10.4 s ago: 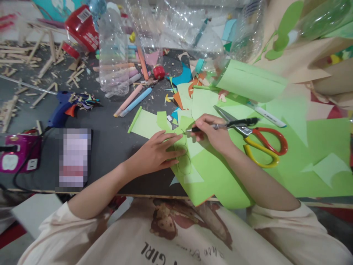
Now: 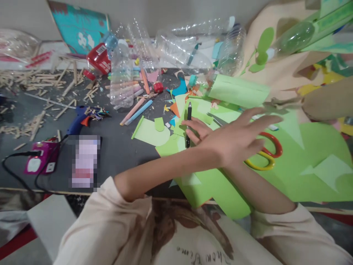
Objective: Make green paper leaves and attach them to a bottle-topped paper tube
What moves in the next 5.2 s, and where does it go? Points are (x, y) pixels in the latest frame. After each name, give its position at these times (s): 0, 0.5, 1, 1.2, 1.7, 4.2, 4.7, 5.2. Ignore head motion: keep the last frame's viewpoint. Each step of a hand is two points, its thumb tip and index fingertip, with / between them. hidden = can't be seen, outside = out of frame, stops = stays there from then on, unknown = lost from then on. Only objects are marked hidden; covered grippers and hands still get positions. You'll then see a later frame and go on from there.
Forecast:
black pen: (189, 125) (204, 117) (217, 122) (214, 123) (176, 130) stops
green paper strip with leaf outlines: (174, 144) (183, 136) (172, 133) (183, 140) (167, 135) (157, 127) (150, 127) (155, 129)
scissors with red and yellow handles: (256, 144) (256, 144) (256, 144) (256, 144) (256, 144) (211, 172) (209, 174) (204, 173)
right hand: (187, 131)/(179, 127) (200, 120)/(196, 117) (205, 118)/(210, 118) (204, 121)/(201, 116) (190, 133)/(181, 125) (217, 186)/(200, 173) (212, 185)/(197, 173) (205, 181)/(192, 171)

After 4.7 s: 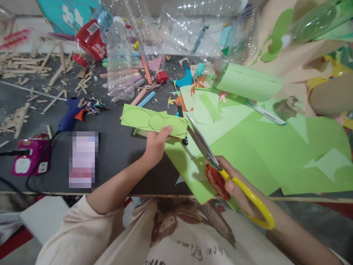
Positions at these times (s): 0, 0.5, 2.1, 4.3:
green paper strip with leaf outlines: (155, 121) (160, 124) (160, 120) (175, 120)
left hand: (172, 126)/(173, 133) (177, 130)/(176, 137) (177, 127)/(177, 139) (188, 132)/(185, 145)
right hand: (226, 183)/(204, 169) (219, 179)/(200, 167) (218, 181)/(200, 168) unknown

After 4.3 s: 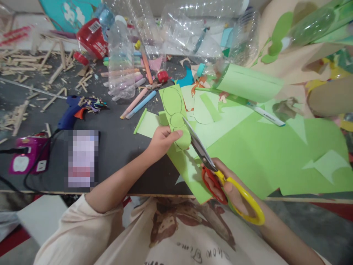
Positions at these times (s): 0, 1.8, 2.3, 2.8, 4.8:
green paper strip with leaf outlines: (176, 119) (181, 123) (184, 127) stops
scissors with red and yellow handles: hidden (219, 175) (215, 170) hidden hidden
left hand: (189, 132)/(185, 145) (183, 126)/(170, 138) (187, 130)/(167, 141) (193, 133)/(175, 145) (191, 133)/(184, 148)

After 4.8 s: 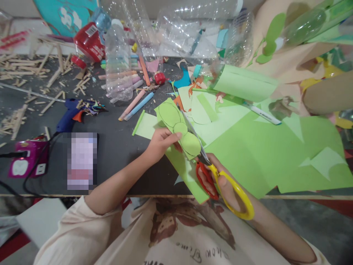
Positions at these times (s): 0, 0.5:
left hand: (188, 134)/(182, 148) (180, 133)/(171, 145)

